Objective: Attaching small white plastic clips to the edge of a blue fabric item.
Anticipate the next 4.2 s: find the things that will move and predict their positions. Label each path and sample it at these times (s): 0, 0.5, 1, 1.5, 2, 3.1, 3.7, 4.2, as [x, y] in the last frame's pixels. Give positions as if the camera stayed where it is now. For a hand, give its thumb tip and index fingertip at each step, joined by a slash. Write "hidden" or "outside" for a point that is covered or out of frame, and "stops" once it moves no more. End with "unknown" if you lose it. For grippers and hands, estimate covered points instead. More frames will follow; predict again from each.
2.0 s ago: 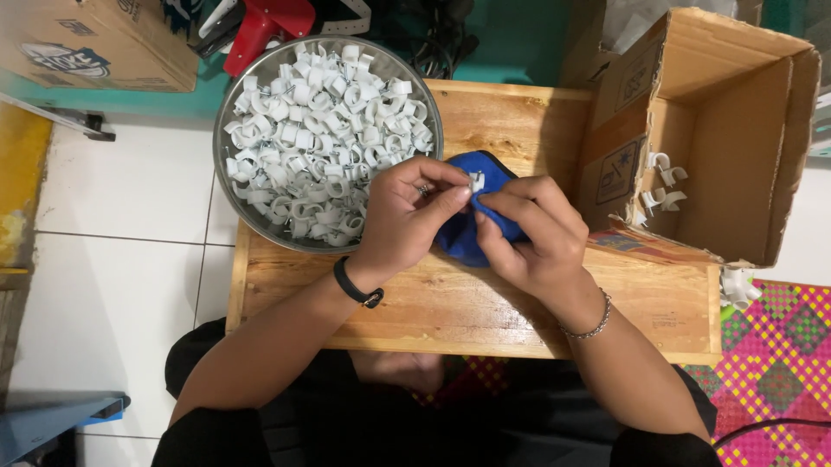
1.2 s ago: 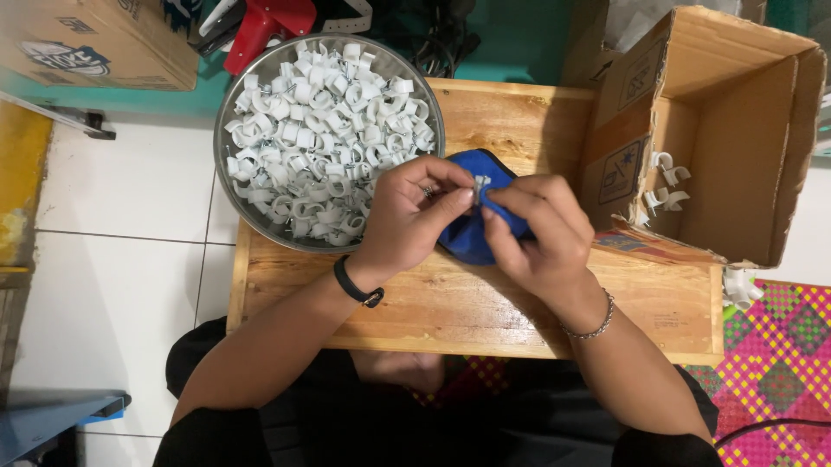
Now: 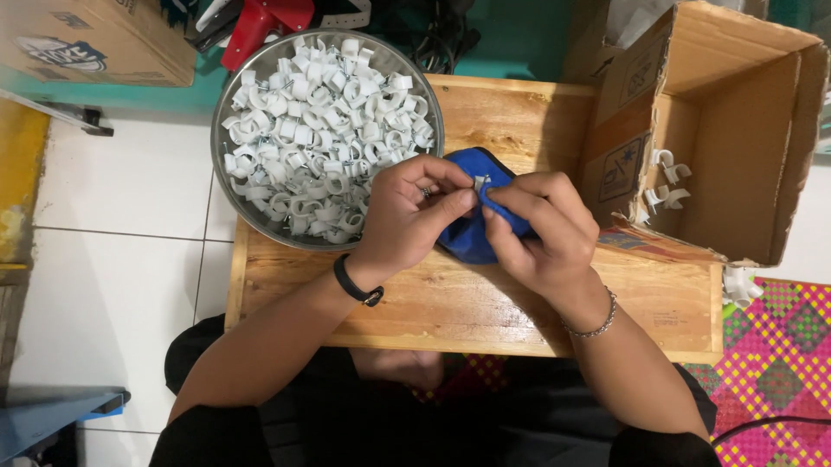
left hand: [471, 189]/[467, 174] [470, 190]/[465, 173] [479, 195]/[487, 165] [479, 195]/[474, 168] [468, 188]/[474, 171] [472, 191]/[469, 180] [467, 184]/[465, 175] [466, 183]/[463, 174]

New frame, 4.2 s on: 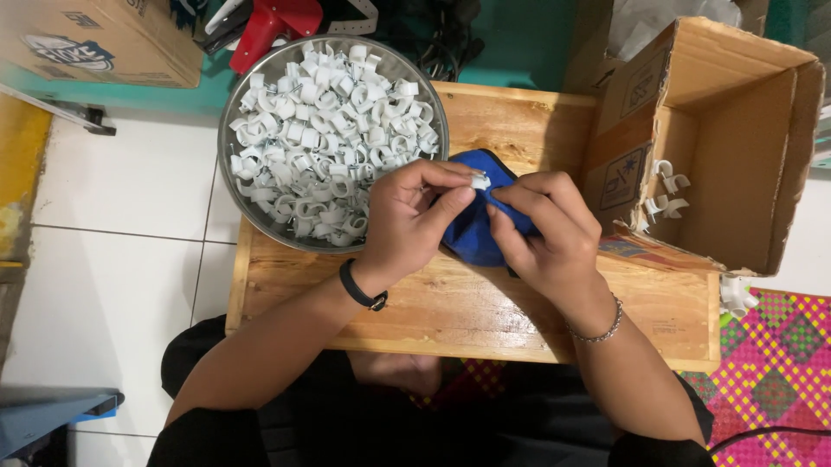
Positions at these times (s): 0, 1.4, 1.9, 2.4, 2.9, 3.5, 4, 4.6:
left hand: [471, 188]/[468, 180] [482, 203]/[475, 174] [476, 196]/[468, 169] [475, 192]/[472, 168] [478, 202]/[482, 186] [468, 195]/[479, 184] [471, 194]/[465, 170] [469, 187]/[465, 170]
right hand: [490, 196]/[493, 193] [497, 196]/[498, 187] [488, 204]/[486, 195] [488, 206]/[488, 196] [494, 198]/[493, 188] [490, 205]/[486, 195] [482, 206]/[478, 205] [482, 211]/[480, 204]

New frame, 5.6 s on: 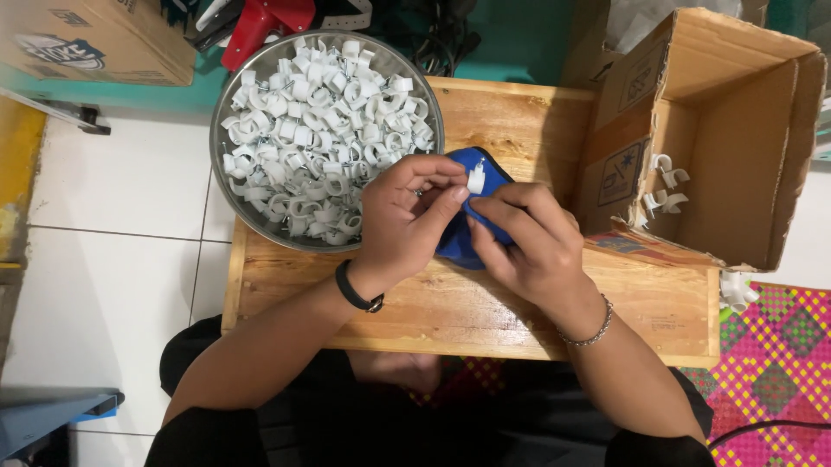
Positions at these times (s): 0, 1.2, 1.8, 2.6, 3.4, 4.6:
small white plastic clip with nail: [475, 180] [480, 193] [477, 189] [475, 193] [475, 200] [483, 191]
left hand: [462, 185]/[458, 166] [473, 201]/[473, 189] [474, 197]/[469, 179] [473, 196]/[474, 171] [468, 196]/[475, 174] [476, 194]/[482, 176]
right hand: [473, 209]/[471, 202] [500, 193]/[498, 185] [493, 204]/[492, 195] [495, 207]/[486, 196] [499, 199]/[492, 188] [509, 192]/[521, 173]

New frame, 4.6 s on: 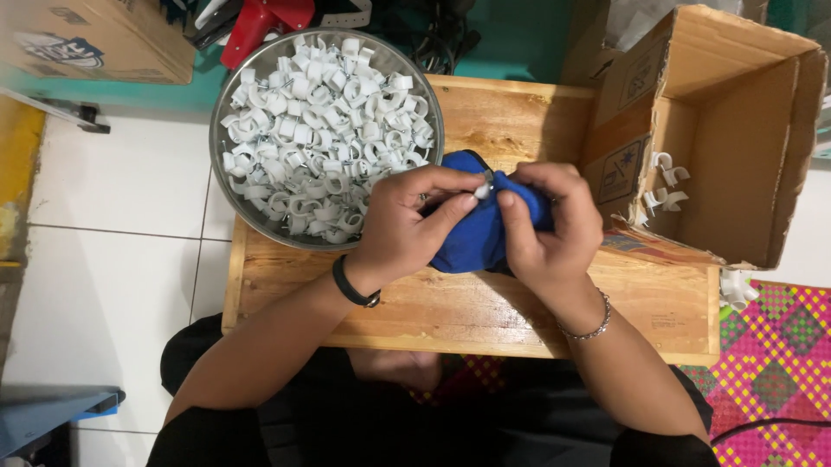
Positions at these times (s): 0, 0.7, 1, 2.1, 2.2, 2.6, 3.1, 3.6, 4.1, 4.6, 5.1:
small white plastic clip with nail: [483, 189] [480, 172] [482, 177] [485, 185] [482, 183] [480, 187] [483, 187] [486, 192] [483, 186] [479, 186] [484, 192]
left hand: [476, 192]/[482, 175] [471, 188]/[468, 167] [472, 193]/[469, 172] [472, 200]/[471, 180] [472, 200]/[468, 179] [476, 200]/[472, 173] [477, 199]/[473, 181] [479, 201]/[481, 193] [473, 197]/[477, 188] [469, 192]/[473, 185] [473, 197]/[480, 195]
right hand: [509, 190]/[520, 171] [487, 198]/[481, 188] [487, 203]/[483, 194] [508, 196]/[511, 184] [499, 199]/[498, 189] [491, 207]/[491, 201] [485, 211]/[486, 203] [509, 194]/[504, 187] [498, 206]/[497, 193] [489, 202]/[496, 194] [502, 201]/[500, 193]

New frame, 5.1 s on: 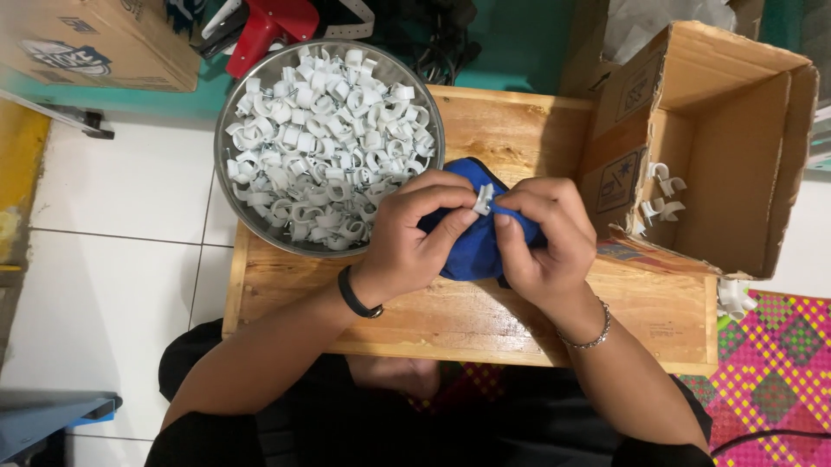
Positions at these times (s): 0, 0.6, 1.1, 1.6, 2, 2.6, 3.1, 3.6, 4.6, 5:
blue cloth with black trim: [478, 230] [475, 228] [467, 225] [472, 220] [478, 216] [480, 213] [479, 214] [475, 215] [483, 235] [609, 262]
small white plastic clip with nail: [483, 200] [478, 195] [468, 180] [476, 184] [480, 178] [482, 178] [479, 180] [478, 183] [475, 189] [606, 193]
left hand: [473, 205]/[480, 203] [471, 201]/[473, 197] [456, 188]/[458, 181] [464, 197]/[472, 185] [463, 201]/[475, 177] [471, 208]/[480, 185] [467, 205]/[476, 185] [467, 202]/[477, 190] [469, 201]/[473, 193] [593, 202]/[604, 196]
right hand: [502, 209]/[499, 201] [488, 213]/[494, 197] [480, 215]/[474, 198] [487, 207]/[477, 198] [487, 208]/[475, 201] [490, 204]/[488, 198] [485, 208]/[481, 202] [478, 215]/[477, 205] [483, 223]/[484, 212] [670, 198]/[684, 182]

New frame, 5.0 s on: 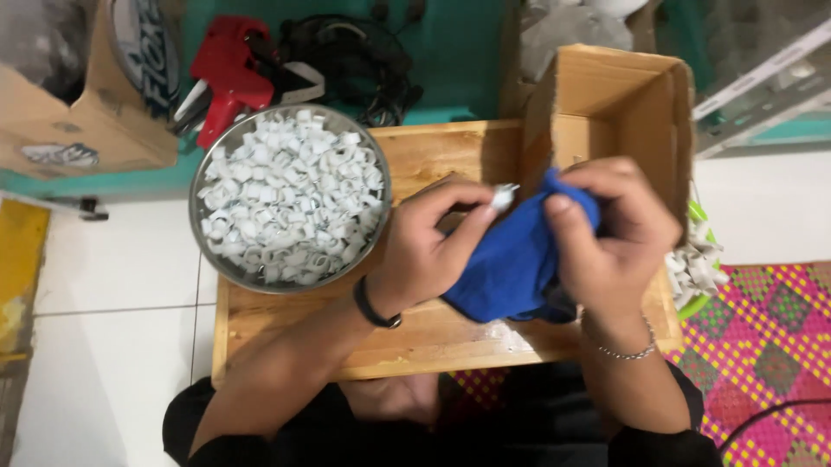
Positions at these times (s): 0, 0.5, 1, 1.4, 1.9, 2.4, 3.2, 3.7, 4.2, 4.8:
blue cloth with black trim: [519, 254] [605, 248] [558, 273] [383, 288] [384, 287] [382, 296] [372, 300] [369, 307] [372, 302] [387, 282]
small white plastic clip with nail: [501, 197] [616, 182] hidden hidden hidden hidden hidden hidden hidden hidden
small white plastic clip with nail: hidden hidden hidden hidden hidden [327, 232] [328, 244] [324, 249] [340, 243] [359, 218]
left hand: [492, 206]/[501, 200] [615, 189]/[613, 189] [539, 207]/[552, 201] [332, 243]/[318, 201] [337, 243]/[330, 208] [330, 241]/[323, 221] [334, 249]/[330, 236] [329, 249]/[329, 239] [347, 245]/[336, 236] [372, 226]/[359, 204]
right hand: [551, 193]/[562, 178] [639, 191]/[646, 175] [572, 213]/[581, 197] [348, 220]/[343, 208] [356, 220]/[348, 208] [349, 234]/[342, 222] [343, 246]/[348, 224] [338, 252]/[331, 242] [354, 237]/[346, 227] [371, 218]/[371, 206]

